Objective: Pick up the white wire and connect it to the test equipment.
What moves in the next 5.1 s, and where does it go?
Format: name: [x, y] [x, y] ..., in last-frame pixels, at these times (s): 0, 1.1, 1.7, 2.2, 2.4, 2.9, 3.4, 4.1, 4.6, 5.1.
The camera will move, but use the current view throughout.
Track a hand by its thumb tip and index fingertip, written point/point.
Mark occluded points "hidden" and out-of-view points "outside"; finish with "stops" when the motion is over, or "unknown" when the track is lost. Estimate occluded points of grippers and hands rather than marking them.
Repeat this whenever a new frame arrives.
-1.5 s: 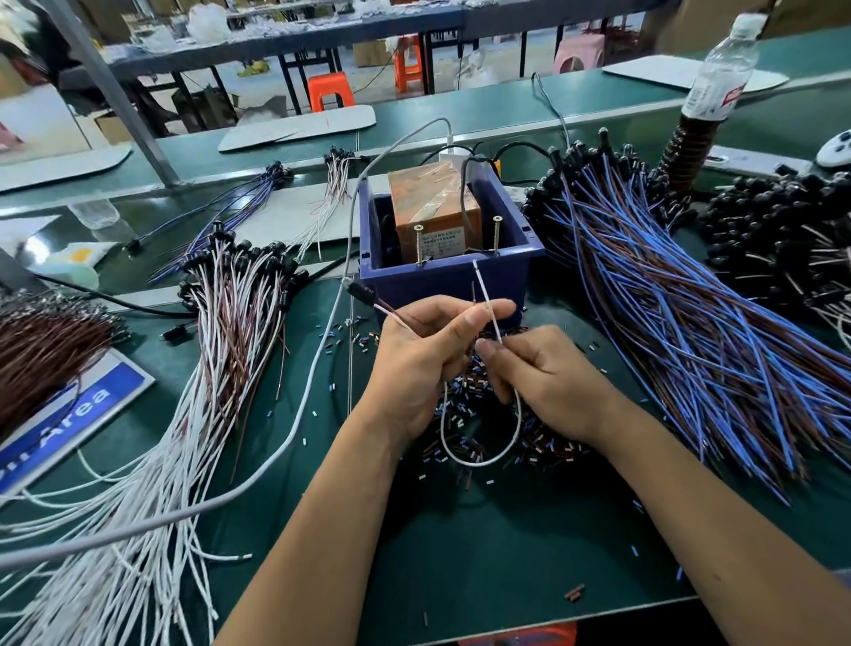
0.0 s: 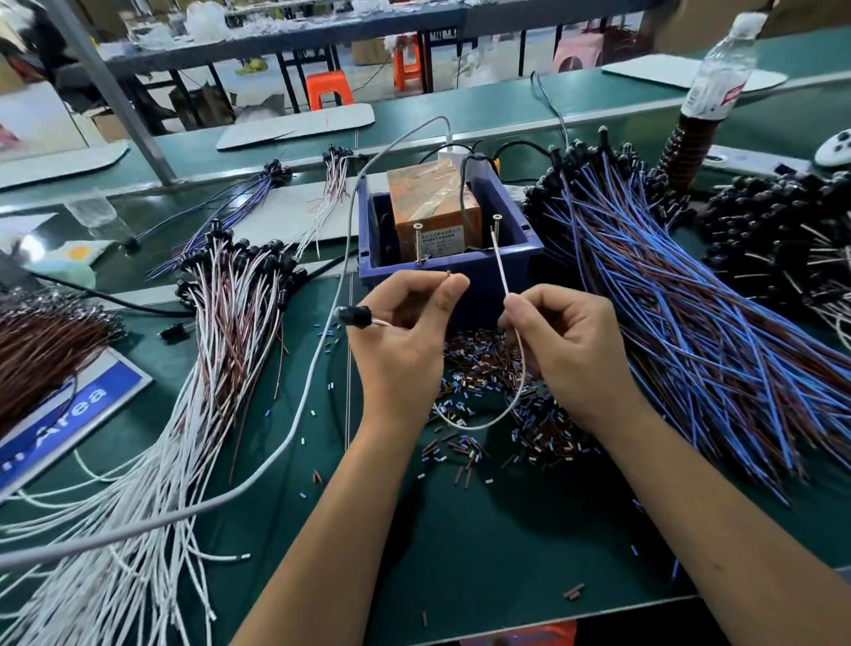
white wire with small lamp: [468, 428] [463, 425] [460, 429] [536, 387] [748, 361] outside outside hidden hidden hidden
left hand: [457, 284]/[457, 287] [418, 261]/[420, 274] [409, 262]/[418, 272] [522, 160]/[528, 174] [797, 83]/[817, 92] outside outside [652, 145]/[678, 225] [301, 293]/[302, 310] [243, 292]/[247, 285]
right hand: [509, 294]/[504, 329] [520, 300]/[518, 339] [506, 308]/[504, 343] [588, 271]/[594, 314] [759, 261]/[776, 312] outside outside [625, 295]/[648, 303] [348, 366]/[353, 376] [307, 364]/[316, 369]

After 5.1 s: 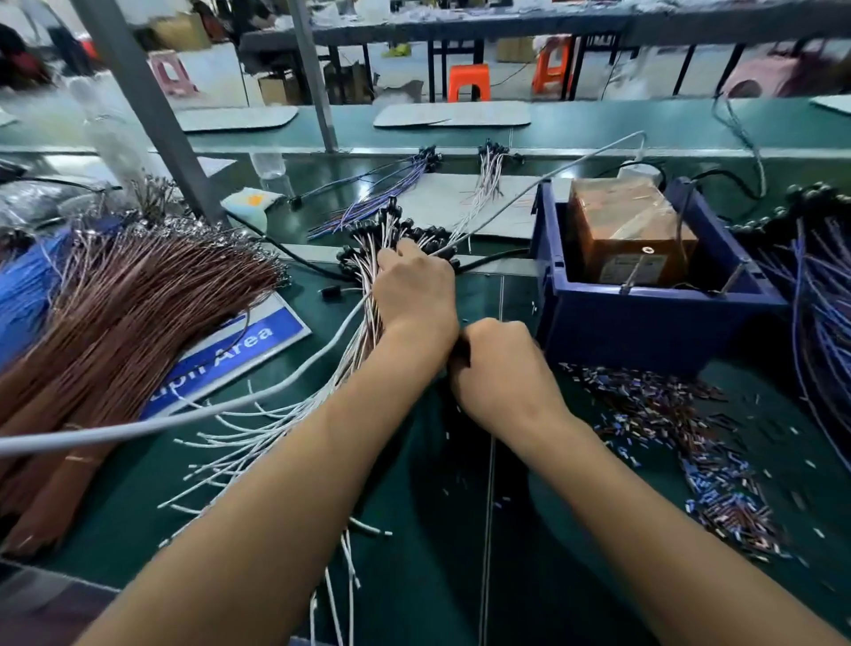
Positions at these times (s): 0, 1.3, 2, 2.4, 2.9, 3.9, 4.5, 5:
white wire with small lamp: hidden [728, 313] [696, 392] [696, 344] [736, 345] [618, 567] [661, 517] [645, 490]
left hand: [409, 271]/[409, 264] [681, 202]/[672, 212] [687, 391]/[684, 375] [637, 351]/[632, 374] [656, 344]/[658, 365] [680, 350]/[694, 377] [649, 316]/[665, 332] [603, 297]/[606, 311]
right hand: [463, 358]/[470, 365] [729, 294]/[727, 306] [711, 354]/[733, 355] [785, 328]/[788, 366] outside [719, 340]/[704, 358] [716, 351]/[688, 383] [713, 338]/[689, 378]

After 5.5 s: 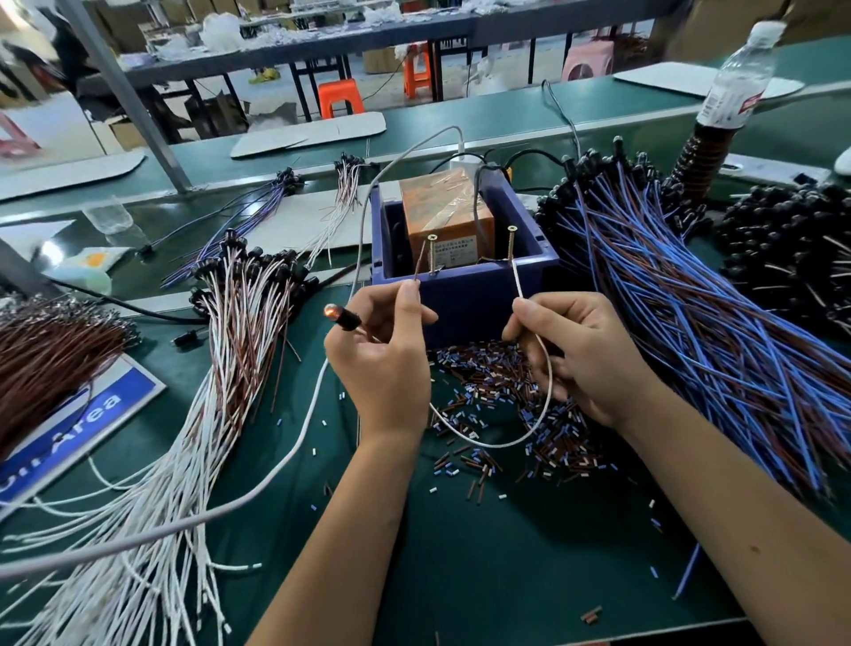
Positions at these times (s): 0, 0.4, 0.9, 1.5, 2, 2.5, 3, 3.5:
white wire with small lamp: [484, 445] [623, 409] outside outside outside outside hidden hidden
left hand: [406, 284]/[419, 300] [590, 216]/[603, 235] outside outside outside outside outside [468, 357]/[479, 380]
right hand: [518, 302]/[508, 340] [682, 225]/[662, 265] outside outside outside outside outside [487, 330]/[477, 330]

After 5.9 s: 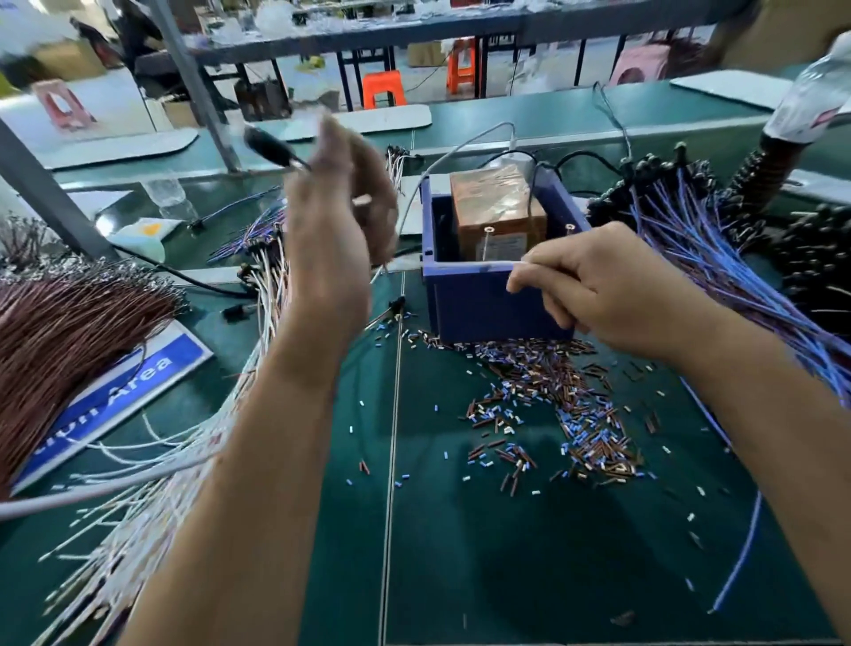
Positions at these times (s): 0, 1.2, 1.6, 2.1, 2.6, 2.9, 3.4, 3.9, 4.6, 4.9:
white wire with small lamp: [362, 200] [537, 340] [532, 348] [525, 339] [527, 291] [558, 289] [533, 380] [561, 393] [550, 363] [538, 316]
left hand: [336, 124]/[387, 181] [531, 297]/[523, 313] [518, 350]/[528, 341] [516, 338]/[513, 357] [490, 294]/[500, 306] [509, 310]/[501, 318] [551, 330]/[544, 344] [562, 327]/[572, 347] [533, 300]/[538, 310] [522, 288]/[522, 295]
right hand: [522, 267]/[532, 301] [534, 333]/[540, 335] [535, 334]/[549, 336] [538, 335]/[543, 350] [601, 321]/[585, 308] [682, 289]/[623, 267] [542, 387]/[533, 430] [570, 296]/[549, 317] [549, 313]/[551, 337] [547, 323]/[550, 335]

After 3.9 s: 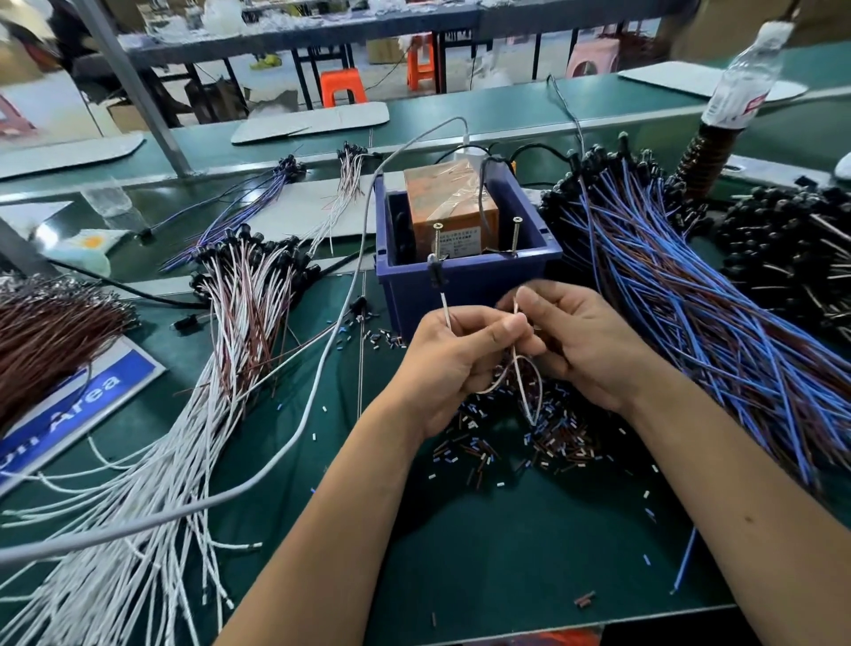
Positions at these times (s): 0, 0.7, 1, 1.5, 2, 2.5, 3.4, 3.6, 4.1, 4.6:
white wire with small lamp: [519, 386] [506, 357] [491, 311] [483, 324] [485, 329] [486, 333] outside outside outside outside
left hand: [516, 320]/[526, 340] [486, 296]/[492, 305] [474, 285]/[474, 292] [414, 266]/[402, 282] [418, 274]/[419, 280] [427, 265]/[433, 273] outside outside outside outside
right hand: [522, 290]/[503, 312] [502, 308]/[507, 331] [501, 317]/[505, 329] [539, 294]/[544, 309] [537, 302]/[544, 318] [534, 302]/[537, 324] outside outside outside outside

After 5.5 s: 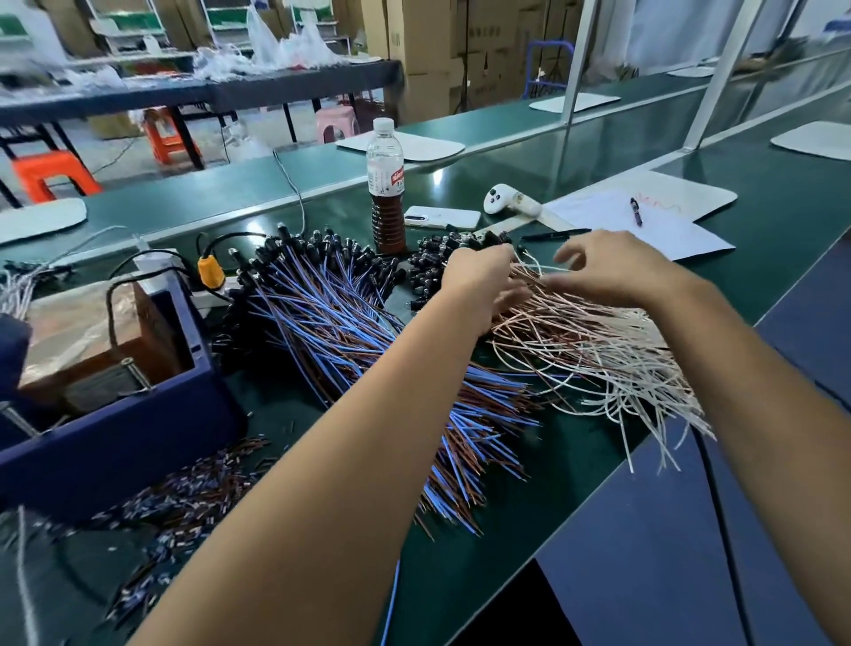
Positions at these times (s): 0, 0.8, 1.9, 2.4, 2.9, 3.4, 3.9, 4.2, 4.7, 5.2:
white wire with small lamp: hidden hidden outside outside outside [147, 485] [149, 486] [141, 466] [132, 530] [164, 642]
left hand: [501, 258]/[498, 272] [42, 587]/[44, 631] outside unknown
right hand: [539, 279]/[556, 266] [72, 533]/[48, 547] outside outside [33, 475]/[44, 484] [144, 482]/[177, 474] [180, 463]/[180, 458] [198, 459]/[185, 455] [150, 477]/[164, 523] [164, 441]/[137, 479]

